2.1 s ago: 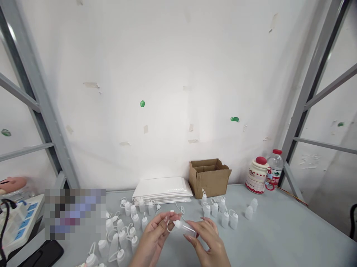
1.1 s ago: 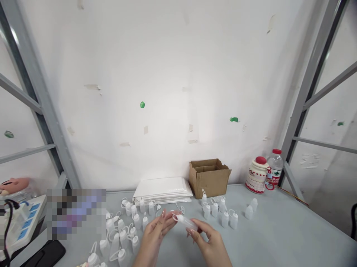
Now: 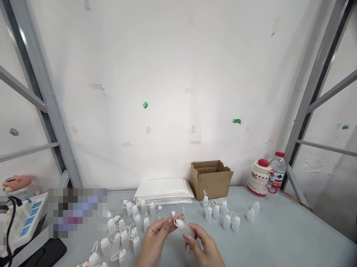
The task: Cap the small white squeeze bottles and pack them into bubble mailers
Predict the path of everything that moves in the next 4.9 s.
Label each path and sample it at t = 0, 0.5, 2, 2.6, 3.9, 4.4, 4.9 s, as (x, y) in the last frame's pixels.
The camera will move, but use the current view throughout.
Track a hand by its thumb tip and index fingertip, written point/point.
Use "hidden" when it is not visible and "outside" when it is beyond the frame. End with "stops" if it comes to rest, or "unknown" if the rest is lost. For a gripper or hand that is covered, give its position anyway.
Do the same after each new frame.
small white squeeze bottle with tethered cap: (186, 229) (187, 237) (248, 234) stops
small white squeeze bottle: (256, 208) (256, 208) (256, 207) (225, 200) (189, 234) stops
thin white plastic tether strap: (181, 209) (181, 209) (181, 209) (181, 209) (177, 219) (175, 228) (176, 225)
left hand: (172, 216)/(179, 216) (177, 219)/(182, 220) (163, 225)/(171, 214) (179, 237)/(187, 229) (172, 216)/(171, 220) (173, 218)/(171, 216) (174, 219)/(173, 224)
right hand: (185, 234)/(182, 232) (186, 247)/(182, 241) (253, 205)/(253, 204) (223, 202)/(220, 197) (183, 236)/(183, 237) (181, 242)/(183, 245) (183, 241)/(182, 241)

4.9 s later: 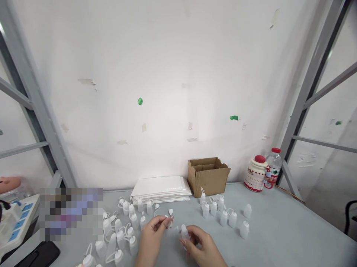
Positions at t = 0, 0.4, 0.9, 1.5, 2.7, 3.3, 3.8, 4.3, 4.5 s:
small white squeeze bottle: (185, 234) (182, 243) (186, 236) (186, 231) (182, 236) (184, 234) stops
thin white plastic tether strap: (172, 225) (174, 229) (169, 217) (172, 222) (173, 223) (178, 218) (179, 214) stops
left hand: (171, 217)/(171, 223) (175, 220)/(173, 231) (173, 218)/(170, 228) (172, 218)/(171, 226) (176, 221)/(180, 224) (175, 220)/(183, 219) (180, 227)/(183, 217) (177, 225)/(183, 222) (177, 227)/(184, 222)
right hand: (180, 239)/(179, 239) (181, 252)/(174, 246) (185, 243)/(180, 242) (185, 234)/(181, 233) (181, 242)/(179, 240) (183, 241)/(181, 238) (182, 240)/(179, 232) (183, 240)/(180, 233) (182, 239)/(180, 234)

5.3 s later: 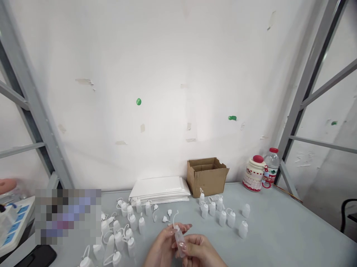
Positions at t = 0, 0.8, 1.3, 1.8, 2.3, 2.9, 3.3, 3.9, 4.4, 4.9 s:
thin white plastic tether strap: (175, 217) (177, 214) (177, 213) (170, 220) (172, 224) (171, 224) (170, 220) (173, 220) (174, 213) (172, 217)
left hand: (174, 229)/(184, 228) (174, 227)/(181, 218) (173, 227)/(181, 222) (176, 228)/(183, 227) (176, 226)/(184, 224) (175, 227)/(181, 221) (175, 224)/(181, 225) (176, 223)/(183, 217) (173, 228)/(182, 218) (179, 229)/(183, 228)
right hand: (180, 246)/(176, 249) (178, 242)/(179, 239) (180, 240)/(177, 239) (179, 241)/(177, 249) (185, 237)/(176, 244) (185, 237)/(175, 248) (186, 237)/(180, 249) (182, 235)/(178, 245) (180, 238)/(174, 236) (180, 241)/(175, 242)

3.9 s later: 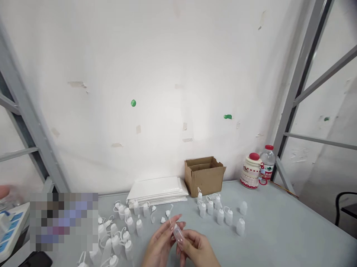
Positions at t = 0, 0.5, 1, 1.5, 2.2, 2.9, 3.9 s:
thin white plastic tether strap: (170, 220) (171, 214) (170, 218) (173, 213) (172, 215) (176, 209) (171, 218)
left hand: (173, 223)/(180, 217) (170, 229)/(179, 218) (176, 229)/(180, 228) (176, 227)/(188, 226) (174, 229)/(183, 222) (167, 223)/(180, 218) (174, 230)/(180, 223)
right hand: (179, 236)/(176, 245) (177, 238)/(172, 237) (177, 241)/(172, 242) (186, 231)/(176, 242) (184, 237)/(175, 245) (183, 235)/(183, 237) (180, 238)/(186, 241)

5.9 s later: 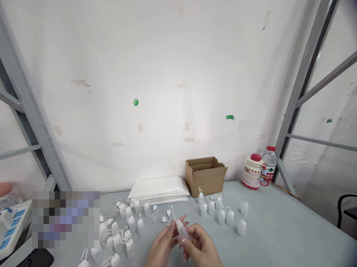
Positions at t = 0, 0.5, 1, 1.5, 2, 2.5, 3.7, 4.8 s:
small white squeeze bottle: (183, 231) (191, 220) (187, 225) (183, 233) (183, 236) (184, 239) (179, 241) (181, 241)
thin white plastic tether strap: (173, 213) (186, 204) (180, 207) (180, 212) (174, 217) (176, 216) (183, 231) (183, 229)
small white nozzle cap: (164, 220) (166, 221) (167, 223) (168, 224) (172, 224) (174, 228) (175, 230) (176, 231)
left hand: (172, 221)/(182, 218) (162, 228)/(169, 215) (164, 226)/(169, 223) (169, 225)/(169, 223) (174, 223)/(174, 221) (174, 225)/(176, 225) (176, 225)/(178, 226) (178, 227)/(182, 229)
right hand: (182, 235)/(183, 237) (191, 222)/(189, 229) (186, 229)/(185, 232) (179, 239)/(181, 238) (180, 246)/(185, 242) (181, 245)/(185, 246) (177, 245)/(177, 251) (173, 248)/(180, 247)

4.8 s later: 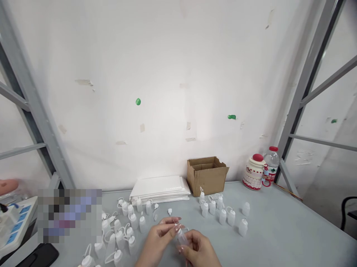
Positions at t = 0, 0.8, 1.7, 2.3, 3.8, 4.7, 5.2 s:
small white squeeze bottle: (182, 239) (182, 236) (185, 234) (184, 233) (188, 225) (189, 225) (191, 222)
thin white plastic tether strap: (185, 228) (168, 221) (172, 235) (179, 218) (182, 230) (181, 232) (178, 227)
small white nozzle cap: (178, 229) (176, 224) (178, 227) (176, 226) (181, 217) (180, 219) (182, 215)
left hand: (179, 225)/(184, 227) (176, 222)/(181, 221) (177, 221)/(182, 223) (174, 221)/(180, 220) (182, 229)/(182, 225) (181, 230)/(182, 239) (170, 216)/(172, 218)
right hand: (175, 246)/(181, 245) (182, 239)/(183, 242) (189, 222)/(184, 233) (188, 216)/(182, 246) (188, 225)/(184, 228) (188, 227)/(187, 229) (190, 225)/(189, 224)

